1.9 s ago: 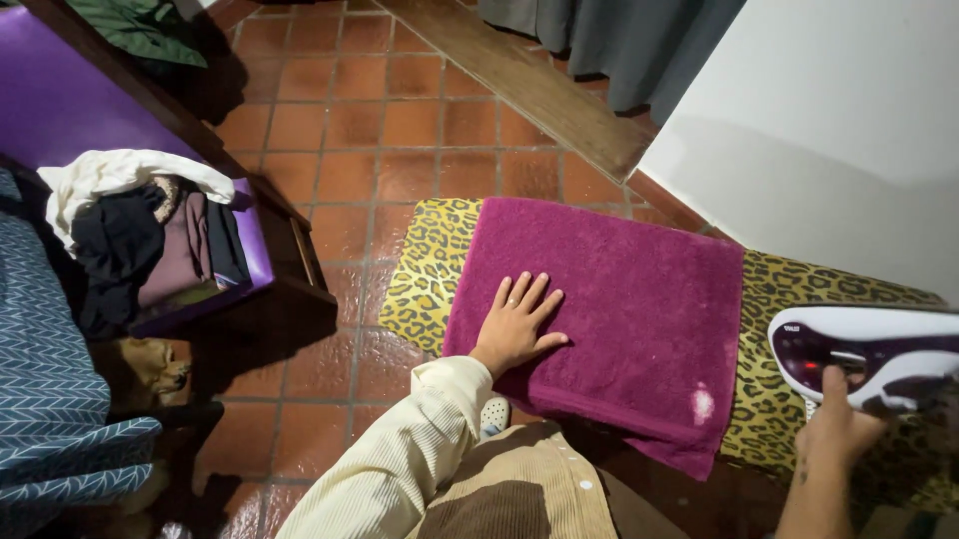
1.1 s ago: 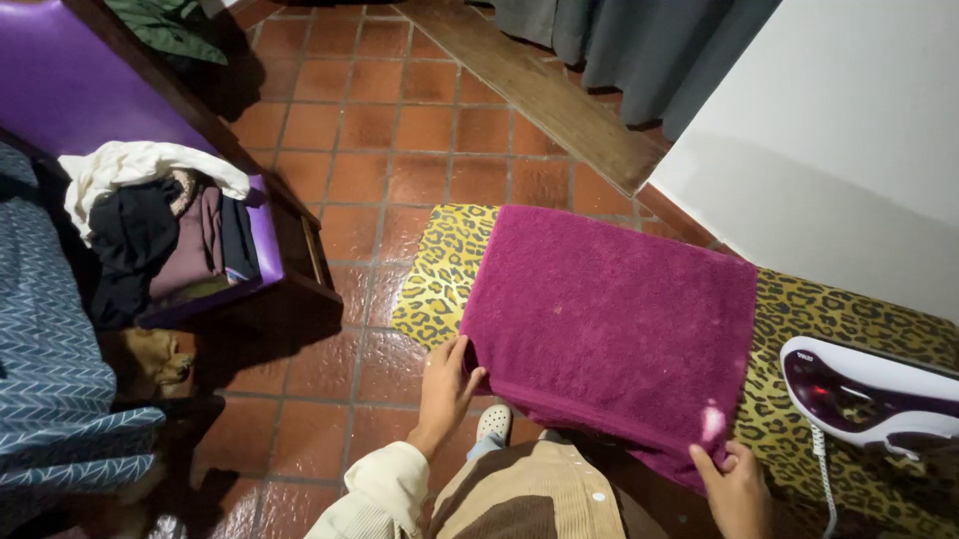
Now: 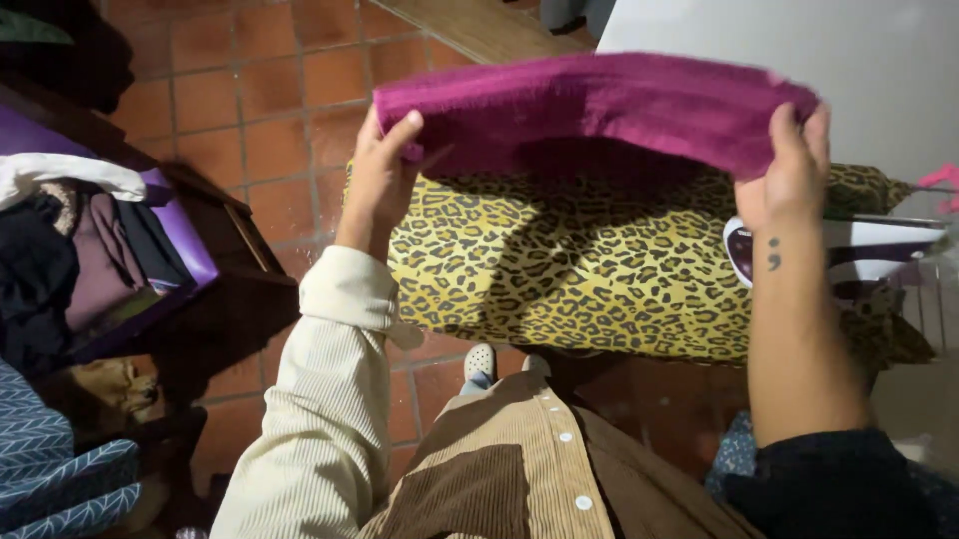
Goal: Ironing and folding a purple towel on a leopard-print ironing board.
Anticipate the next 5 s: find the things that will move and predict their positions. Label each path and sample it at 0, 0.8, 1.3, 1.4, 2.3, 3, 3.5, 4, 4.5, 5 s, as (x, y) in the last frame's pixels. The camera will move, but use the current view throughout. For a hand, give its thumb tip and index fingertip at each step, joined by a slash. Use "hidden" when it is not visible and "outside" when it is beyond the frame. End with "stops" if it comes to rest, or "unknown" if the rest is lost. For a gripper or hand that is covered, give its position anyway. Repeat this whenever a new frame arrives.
purple towel: (596, 114) (546, 217) (549, 220) (549, 220) (532, 213) (528, 198) (536, 205) (540, 216) (528, 218) (532, 209)
white and purple iron: (847, 258) (847, 258) (817, 263) (819, 254) (598, 244) (496, 254) (519, 254) (638, 279) (525, 280) (466, 273)
left hand: (416, 118)/(416, 89) (430, 273)/(411, 255) (425, 276)/(412, 280) (425, 276)/(413, 281) (415, 273)/(408, 281) (412, 287)/(413, 277) (410, 289)/(398, 279) (406, 289)/(397, 280) (396, 292)/(388, 283) (390, 290)/(383, 284)
right hand: (784, 108)/(791, 87) (665, 282)/(693, 269) (785, 298)/(821, 284) (794, 287)/(822, 273) (624, 256)/(614, 232) (513, 259)/(506, 235) (541, 262)/(528, 237) (665, 295)/(651, 270) (549, 291)/(540, 269) (479, 278)/(479, 256)

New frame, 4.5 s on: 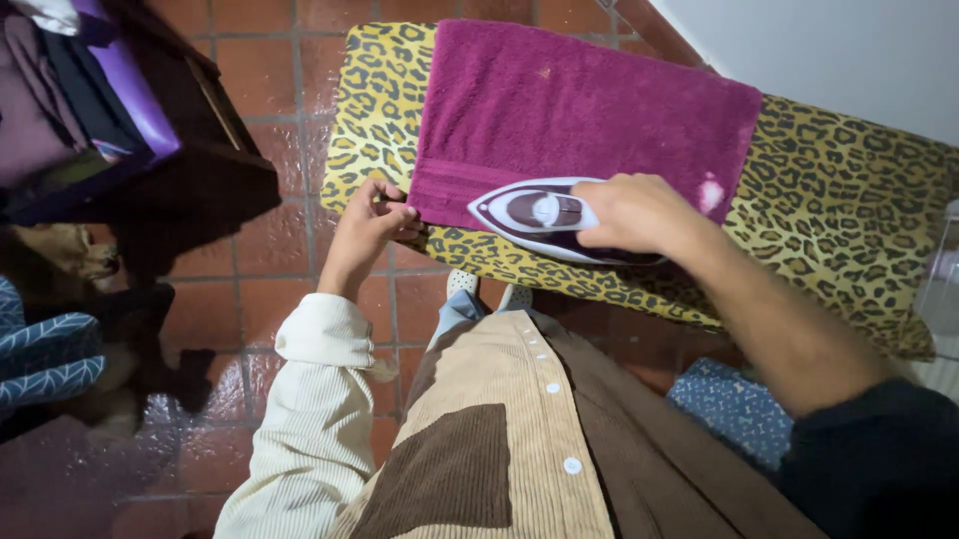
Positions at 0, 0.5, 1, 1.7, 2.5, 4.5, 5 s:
purple towel: (581, 144) (588, 133) (588, 148) (602, 161) (602, 161) (683, 310) (621, 372)
white and purple iron: (563, 220) (498, 201) (631, 169) (679, 245) (889, 196) (939, 200) (939, 200)
left hand: (407, 208)/(398, 196) (401, 205)/(393, 197) (449, 202)/(446, 190) (545, 199)/(538, 146) (547, 218)/(543, 158) (427, 411)/(465, 407) unknown
right hand: (586, 236)/(579, 207) (508, 208)/(512, 181) (637, 166)/(646, 134) (687, 244)/(683, 221) (837, 230)/(870, 221) unknown

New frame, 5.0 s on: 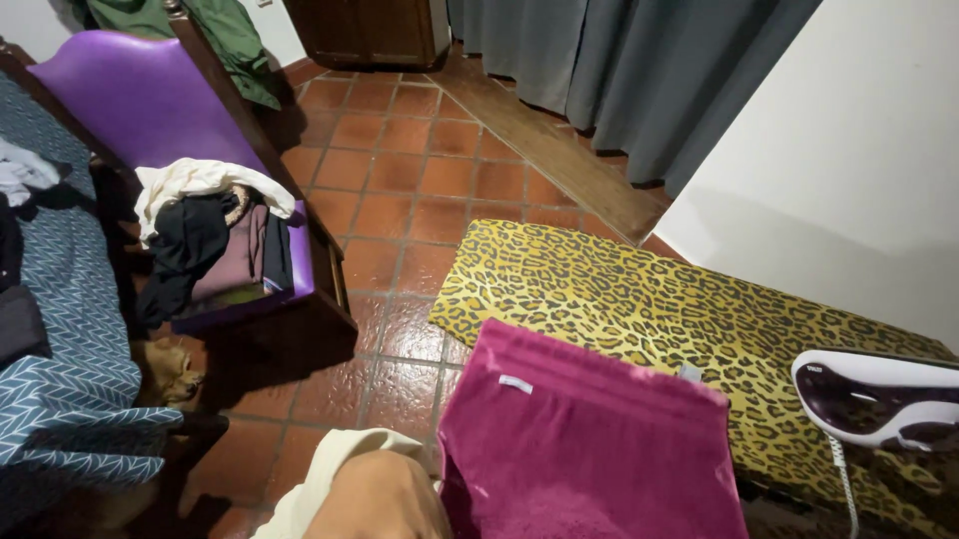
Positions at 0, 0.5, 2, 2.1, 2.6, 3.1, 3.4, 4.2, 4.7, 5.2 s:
purple towel: (624, 423) (584, 460) (634, 341) (622, 335) (613, 358) (617, 363) (609, 354) (612, 344) stops
white and purple iron: (881, 398) (881, 398) (881, 398) (881, 398) (881, 398) (881, 398) (881, 398) (838, 358) (668, 359) (708, 349)

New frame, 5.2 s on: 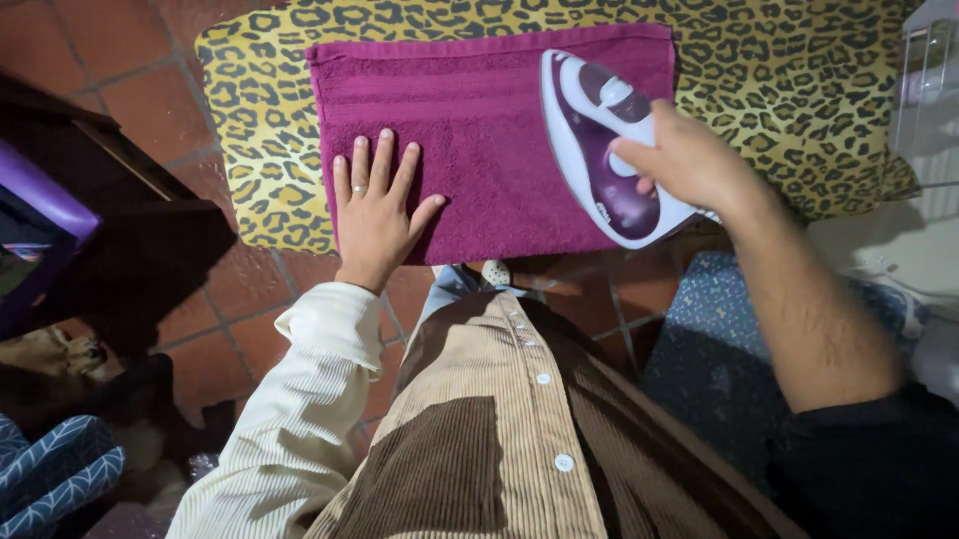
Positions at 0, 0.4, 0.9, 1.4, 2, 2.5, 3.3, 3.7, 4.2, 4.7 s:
white and purple iron: (617, 147) (653, 135) (673, 138) (613, 157) (513, 123) (448, 151) (348, 149) (446, 128) (655, 147) (792, 118)
left hand: (442, 199)/(414, 144) (444, 198)/(414, 145) (443, 199)/(414, 147) (442, 198)/(410, 145) (426, 207)/(385, 155) (379, 238)/(317, 196) (380, 248)/(295, 209) (381, 236)/(350, 201) (439, 171)/(416, 116) (436, 183)/(413, 126)
right hand: (614, 151)/(633, 134) (651, 131)/(658, 127) (681, 131)/(678, 146) (636, 166)/(644, 122) (556, 125)/(548, 75) (531, 136)/(499, 101) (435, 114)/(422, 70) (509, 112)/(514, 68) (669, 148)/(693, 115) (781, 136)/(815, 102)

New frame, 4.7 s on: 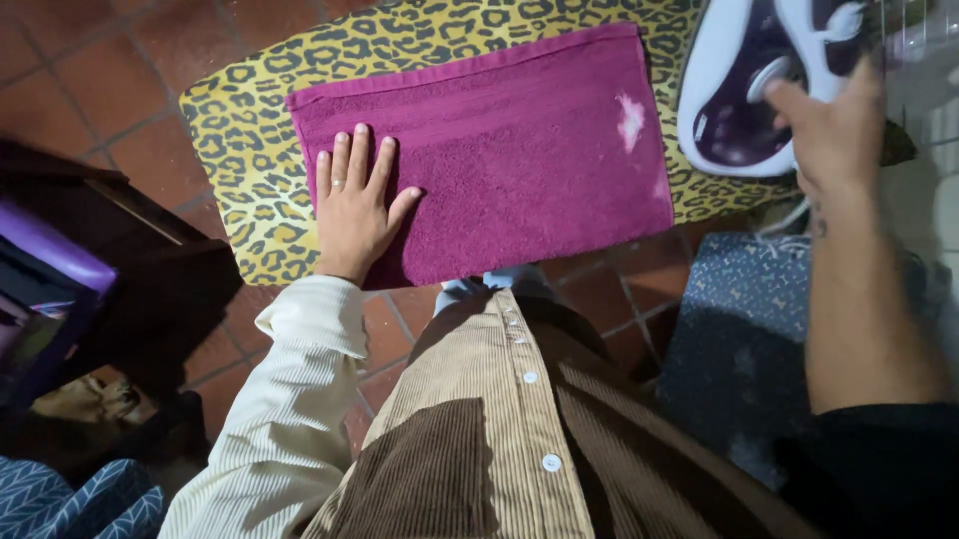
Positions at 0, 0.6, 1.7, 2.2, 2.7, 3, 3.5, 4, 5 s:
purple towel: (489, 162) (489, 162) (473, 145) (477, 114) (495, 120) (479, 120) (464, 118) stops
white and purple iron: (767, 82) (819, 65) (822, 83) (822, 83) (822, 83) (822, 83) (798, 79) (539, 177) (497, 133)
left hand: (418, 190)/(388, 137) (409, 191)/(380, 139) (275, 156)/(288, 146) (155, 1)/(174, 41) outside (321, 171)/(302, 162) (339, 192)/(302, 168) (438, 202)/(371, 152) (423, 230)/(343, 182)
right hand: (764, 99)/(797, 59) (786, 101)/(815, 92) (667, 62)/(666, 48) unknown

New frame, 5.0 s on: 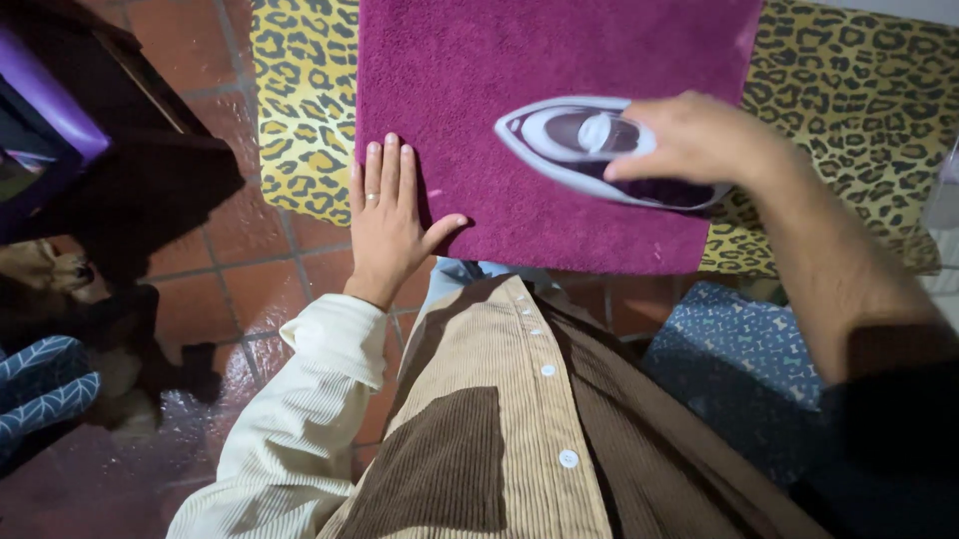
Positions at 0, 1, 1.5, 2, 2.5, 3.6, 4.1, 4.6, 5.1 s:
white and purple iron: (607, 150) (553, 41) (437, 155) (432, 79) hidden (774, 167) (862, 185) (856, 219) (847, 215)
left hand: (466, 220)/(402, 149) (424, 235)/(344, 178) (418, 232)/(318, 192) (417, 232)/(310, 197) (425, 225)/(345, 167) (475, 178)/(440, 119) (472, 178)/(437, 117) (462, 182)/(434, 125) (346, 250)/(336, 233)
right hand: (611, 173)/(622, 130) (526, 5)/outside (459, 178)/(464, 126) (433, 100)/(443, 41) unknown

